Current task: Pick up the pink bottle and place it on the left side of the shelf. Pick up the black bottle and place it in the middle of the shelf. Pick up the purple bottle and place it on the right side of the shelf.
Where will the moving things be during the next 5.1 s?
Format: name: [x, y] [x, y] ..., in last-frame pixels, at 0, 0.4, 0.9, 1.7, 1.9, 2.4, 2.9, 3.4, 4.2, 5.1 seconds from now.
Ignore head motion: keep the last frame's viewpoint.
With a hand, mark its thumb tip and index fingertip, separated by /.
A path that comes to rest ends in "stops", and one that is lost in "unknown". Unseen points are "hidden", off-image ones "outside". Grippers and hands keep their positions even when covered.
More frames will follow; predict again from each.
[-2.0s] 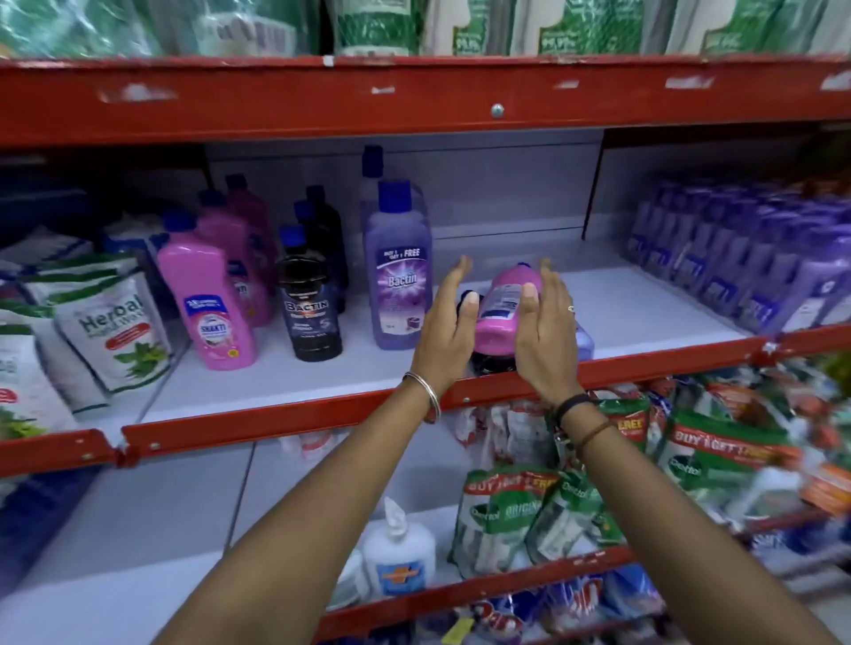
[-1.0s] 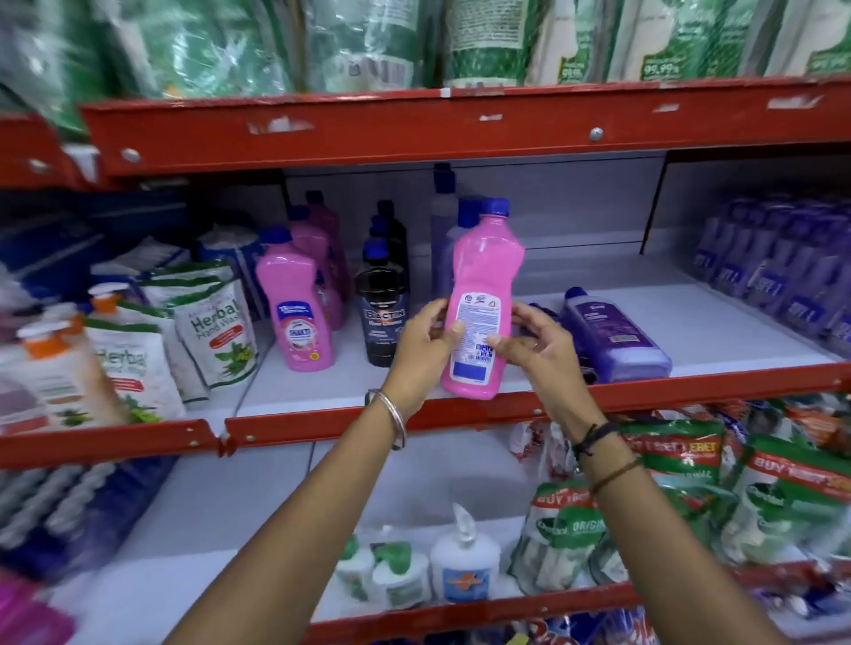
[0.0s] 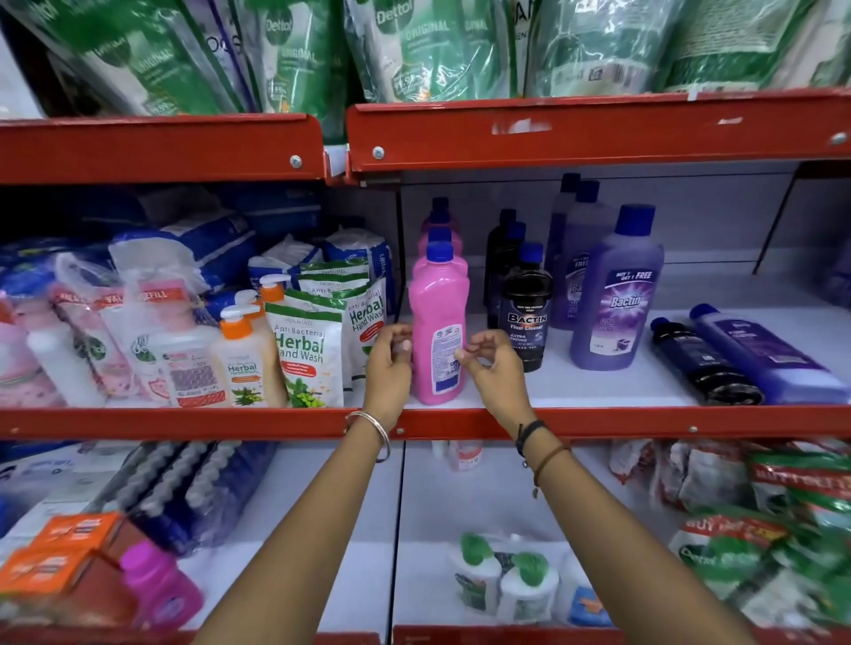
black Bactin cleaner bottle with blue cap: [702, 363] [702, 363] [702, 363] [706, 356] [704, 358] [700, 317] [539, 330] [532, 335] stops
left hand: [405, 342]/[416, 330] [443, 354]/[428, 323] [416, 351]/[394, 337] [690, 365]/[664, 351] [701, 359]/[676, 354] [678, 349]/[669, 318] [523, 366]/[521, 331] [506, 363]/[513, 336] [531, 365]/[511, 344] [776, 367]/[746, 344]
right hand: [458, 352]/[470, 344] [440, 354]/[433, 346] [457, 350]/[457, 338] [724, 355]/[722, 368] [727, 356]/[724, 370] [724, 334]/[727, 315] [560, 349]/[565, 331] [549, 357]/[557, 340] [589, 355]/[587, 337] [794, 338]/[784, 348]

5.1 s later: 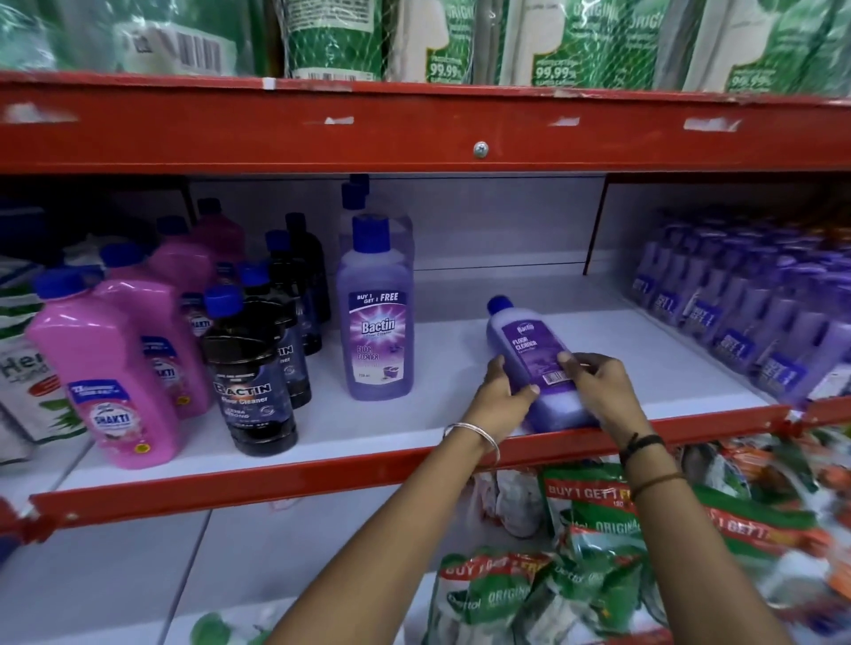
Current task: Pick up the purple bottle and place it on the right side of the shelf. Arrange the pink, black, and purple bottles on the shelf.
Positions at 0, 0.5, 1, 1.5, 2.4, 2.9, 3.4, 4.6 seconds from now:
pink Shakti cleaner bottle with blue cap: [104, 376] [104, 376] [104, 376] [104, 376] [104, 376] [104, 376] [104, 376] [81, 394]
black Bactin cleaner bottle with blue cap: [247, 375] [247, 375] [247, 375] [247, 375] [247, 375] [247, 375] [237, 390] [205, 404]
purple Bactin cleaner bottle with blue cap: [539, 364] [457, 331] [390, 348] [385, 346] [386, 355] stops
left hand: [537, 388]/[519, 362] [429, 365]/[413, 316] [341, 406]/[348, 380] [374, 390]/[347, 358] [290, 421]/[332, 359] [130, 423]/[175, 352] [106, 438]/[181, 370] outside
right hand: [558, 354]/[555, 363] [467, 371]/[480, 337] [412, 382]/[414, 367] [400, 378]/[402, 357] [466, 384]/[426, 379] [291, 440]/[281, 395] [276, 397]/[277, 378] [106, 431]/[103, 420]

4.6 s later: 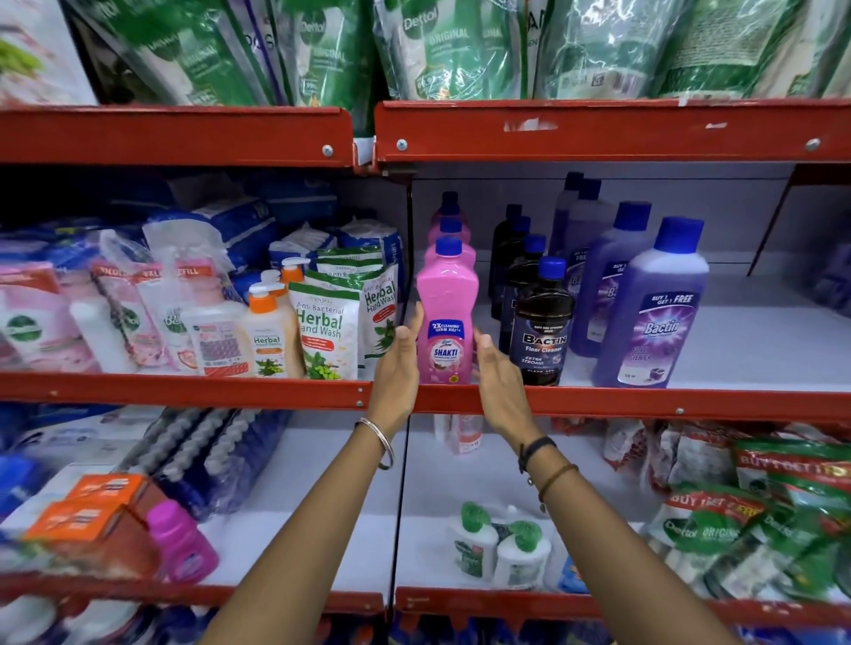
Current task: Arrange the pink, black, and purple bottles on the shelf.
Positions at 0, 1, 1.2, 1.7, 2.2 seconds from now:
left hand: [411, 323]/[426, 299] [405, 337]/[415, 314] [416, 346]/[415, 320] [531, 340]/[511, 319] [543, 352]/[527, 320]
right hand: [482, 337]/[459, 335] [479, 341]/[456, 348] [503, 349]/[483, 337] [593, 341]/[564, 345] [661, 359]/[634, 330]

